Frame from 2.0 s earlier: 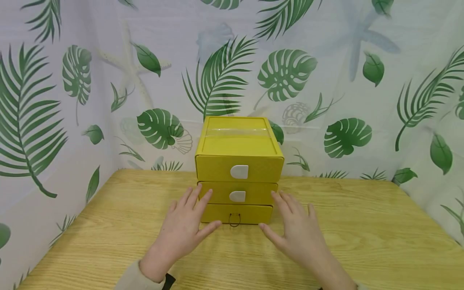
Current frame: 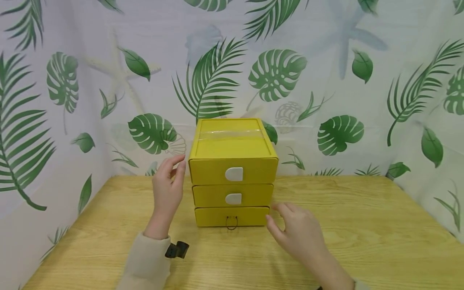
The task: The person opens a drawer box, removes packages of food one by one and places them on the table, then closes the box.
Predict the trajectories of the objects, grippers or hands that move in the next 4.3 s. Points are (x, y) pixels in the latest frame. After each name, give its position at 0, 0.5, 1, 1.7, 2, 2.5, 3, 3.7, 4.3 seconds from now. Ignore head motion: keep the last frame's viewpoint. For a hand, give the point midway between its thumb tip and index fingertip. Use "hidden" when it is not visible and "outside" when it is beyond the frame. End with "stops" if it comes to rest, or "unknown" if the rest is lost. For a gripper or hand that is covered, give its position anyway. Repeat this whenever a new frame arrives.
right hand: (272, 208) (273, 208) (268, 203) (254, 185) (252, 182) (243, 174) (241, 175) (239, 171) (239, 170)

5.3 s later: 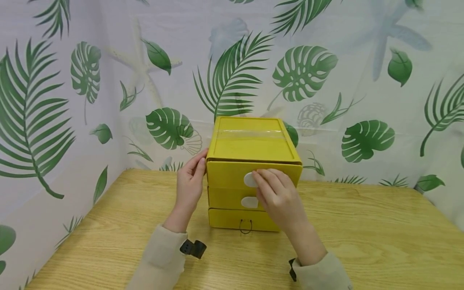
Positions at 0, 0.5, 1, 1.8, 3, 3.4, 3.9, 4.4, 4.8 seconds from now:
yellow drawer with white handle: (253, 175) (253, 177) (253, 176) (254, 179) (254, 182) (253, 183) (253, 185) stops
right hand: (261, 177) (260, 178) (261, 181) (262, 187) (261, 193) (261, 194) (260, 197) (260, 200) (260, 201)

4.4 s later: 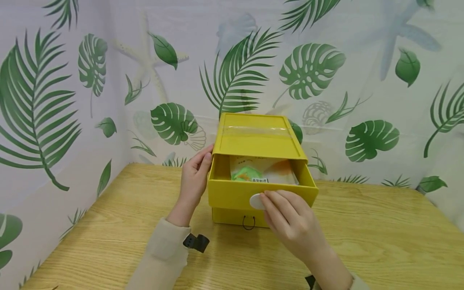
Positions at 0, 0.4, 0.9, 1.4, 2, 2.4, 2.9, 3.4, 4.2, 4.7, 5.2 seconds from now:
yellow drawer with white handle: (261, 183) (261, 184) (262, 186) (263, 189) (263, 191) (264, 194) (265, 195) (265, 196) (265, 200) stops
right hand: (267, 197) (267, 197) (269, 200) (271, 204) (272, 206) (274, 210) (274, 213) (274, 215) (271, 224) (270, 228) (271, 230)

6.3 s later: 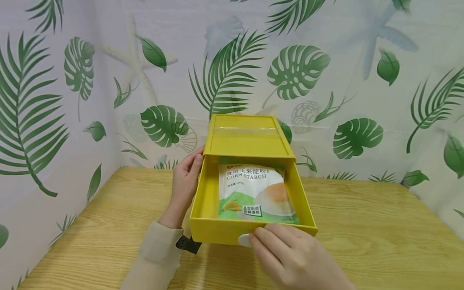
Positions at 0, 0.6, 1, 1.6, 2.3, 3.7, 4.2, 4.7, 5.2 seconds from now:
green and white corn starch bag: (254, 192) (254, 192) (254, 192) (254, 192) (254, 192) (240, 194) (237, 193) stops
right hand: (256, 238) (269, 230) (286, 204) (285, 186) (280, 195) (274, 198) (266, 198) (260, 194) (257, 187)

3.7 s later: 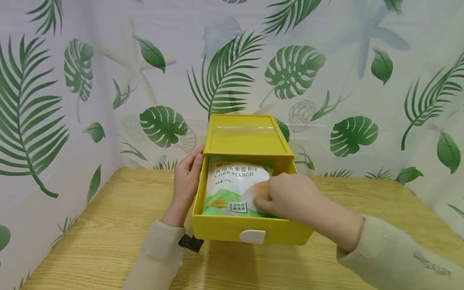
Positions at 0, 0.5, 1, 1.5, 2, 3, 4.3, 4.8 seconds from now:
green and white corn starch bag: (241, 190) (238, 190) (237, 188) (238, 187) (243, 180) (288, 155) (353, 167) (336, 189)
right hand: (274, 195) (266, 195) (260, 191) (256, 184) (261, 177) (309, 155) (370, 166) (347, 185)

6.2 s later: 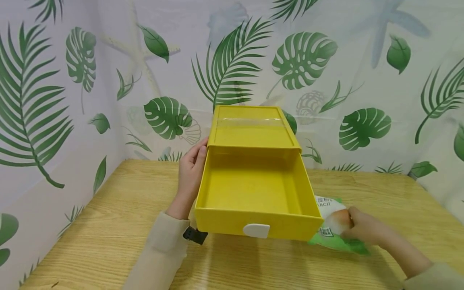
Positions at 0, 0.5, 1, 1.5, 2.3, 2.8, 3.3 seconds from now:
green and white corn starch bag: (333, 223) (331, 227) (327, 226) (324, 225) (324, 225) (322, 220) (319, 209)
right hand: (339, 220) (329, 213) (312, 225) (311, 228) (316, 241) (315, 235) (315, 224)

